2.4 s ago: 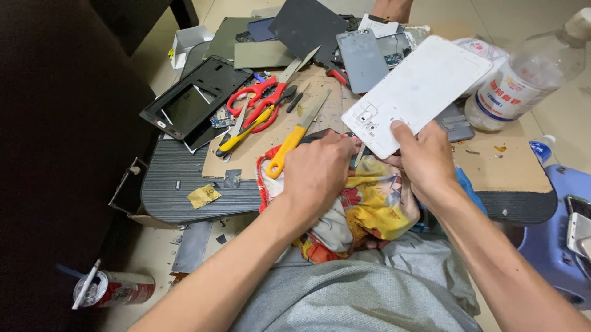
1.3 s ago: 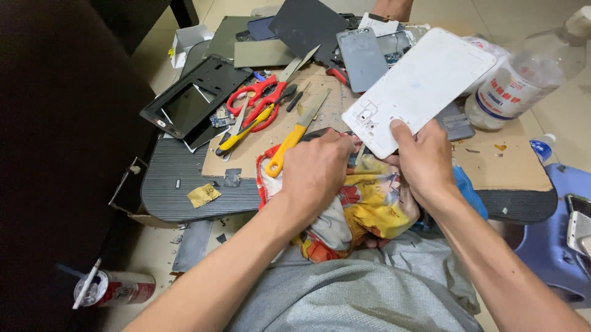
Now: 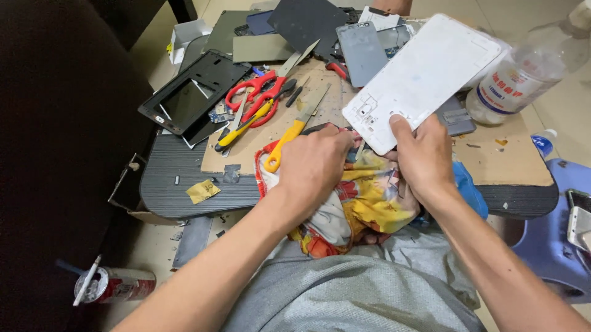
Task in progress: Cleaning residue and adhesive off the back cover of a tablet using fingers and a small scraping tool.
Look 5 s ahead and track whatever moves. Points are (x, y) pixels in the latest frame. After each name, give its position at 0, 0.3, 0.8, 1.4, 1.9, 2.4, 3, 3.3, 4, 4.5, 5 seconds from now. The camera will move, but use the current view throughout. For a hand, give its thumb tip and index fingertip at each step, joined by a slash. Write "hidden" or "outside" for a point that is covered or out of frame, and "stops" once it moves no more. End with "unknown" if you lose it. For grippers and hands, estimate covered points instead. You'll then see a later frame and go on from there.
white tablet back cover: (421, 83) (420, 77) (421, 79) (421, 74) (421, 75) (420, 73) (418, 71) (407, 86) (382, 101) stops
small metal scraping tool: hidden hidden hidden hidden hidden hidden hidden (351, 128) (362, 145) stops
left hand: (338, 146)/(346, 144) (335, 145)/(344, 144) (340, 144)/(347, 145) (340, 149)/(347, 145) (339, 148)/(344, 148) (340, 149)/(348, 146) (340, 151)/(344, 152) (353, 136)/(345, 134) (353, 145)/(348, 152) (355, 148)/(350, 155) (354, 150)/(349, 156)
right hand: (395, 118)/(403, 124) (395, 118)/(403, 127) (392, 120)/(399, 131) (392, 119)/(402, 132) (394, 119)/(402, 131) (395, 118)/(402, 130) (392, 117)/(400, 129) (393, 110)/(402, 108) (392, 110)/(390, 129) stops

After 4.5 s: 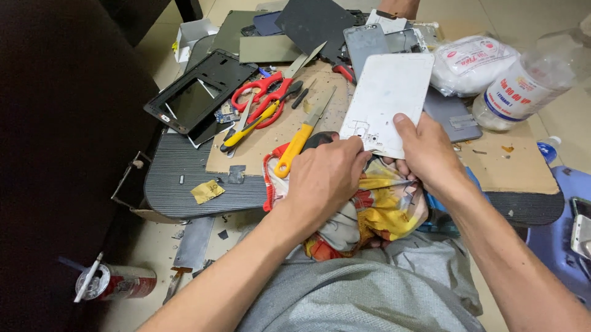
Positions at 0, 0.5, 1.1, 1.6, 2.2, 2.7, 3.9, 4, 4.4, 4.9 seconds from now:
white tablet back cover: (388, 105) (386, 106) (384, 106) (384, 105) (382, 105) (383, 106) (382, 105) (382, 105) (381, 105) (397, 95)

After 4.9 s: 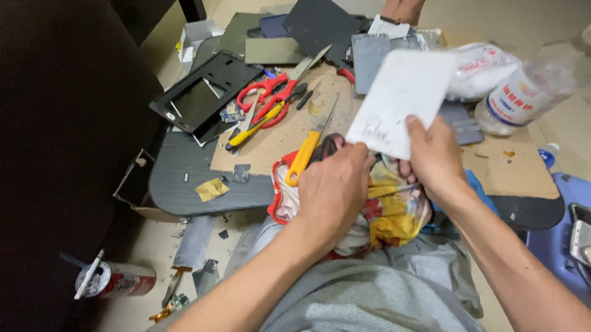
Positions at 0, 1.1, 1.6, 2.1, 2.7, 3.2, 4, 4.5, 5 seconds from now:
white tablet back cover: (401, 101) (420, 104) (419, 103) (421, 102) (418, 103) (418, 104) (415, 105) (401, 110) (402, 110)
small metal scraping tool: hidden (380, 151) hidden hidden hidden hidden (392, 146) (390, 148) (387, 140)
left hand: (368, 159)/(358, 165) (374, 156)/(365, 164) (376, 163)/(370, 164) (373, 163)/(372, 160) (372, 163)/(371, 159) (371, 167)/(372, 161) (387, 158)/(374, 158) (385, 156)/(373, 163) (376, 147)/(372, 168)
right hand: (410, 119)/(404, 137) (410, 124)/(412, 131) (411, 124)/(411, 131) (412, 121)/(413, 132) (409, 121)/(411, 134) (409, 121)/(410, 133) (440, 129)/(441, 129) (406, 150)/(395, 143) (417, 141)/(410, 139)

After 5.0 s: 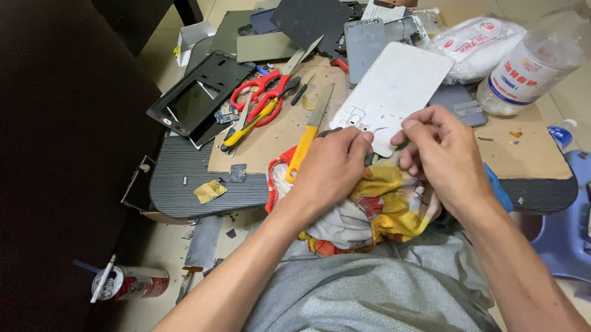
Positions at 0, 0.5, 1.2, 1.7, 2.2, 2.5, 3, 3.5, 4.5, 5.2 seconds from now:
white tablet back cover: (392, 97) (388, 97) (419, 98) (392, 180) (395, 186) stops
small metal scraping tool: (378, 130) (351, 117) (315, 99) hidden hidden hidden hidden (352, 132) stops
left hand: (366, 138)/(365, 159) (336, 113)/(347, 136) (308, 110)/(323, 119) (332, 122)/(326, 129) (347, 125)/(336, 130) (341, 129)/(327, 134) (342, 131)/(330, 134) stops
right hand: (410, 128)/(404, 127) (386, 107)/(351, 84) (423, 46)/(412, 32) (374, 121)/(379, 113) (376, 131)/(381, 117) (383, 130)/(387, 118) (380, 132)/(385, 119) stops

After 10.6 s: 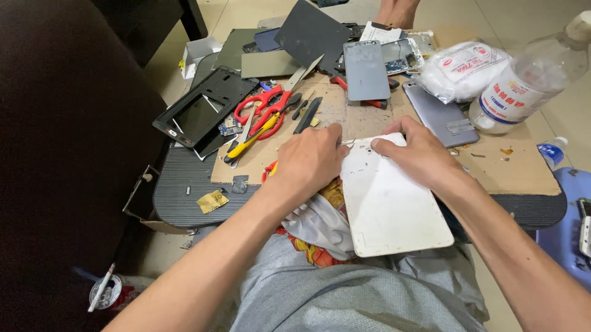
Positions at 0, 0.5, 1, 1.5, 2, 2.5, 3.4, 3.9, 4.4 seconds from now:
white tablet back cover: (392, 196) (393, 196) (393, 196) (392, 195) (393, 197) (393, 195) (387, 195) (408, 200) (410, 199)
left hand: (341, 148)/(333, 147) (341, 149)/(330, 150) (339, 149)/(330, 151) (341, 149)/(332, 148) (341, 149)/(330, 150) (339, 150)/(331, 149) (341, 147)/(338, 146) (338, 156)/(339, 154) (342, 159)/(342, 158)

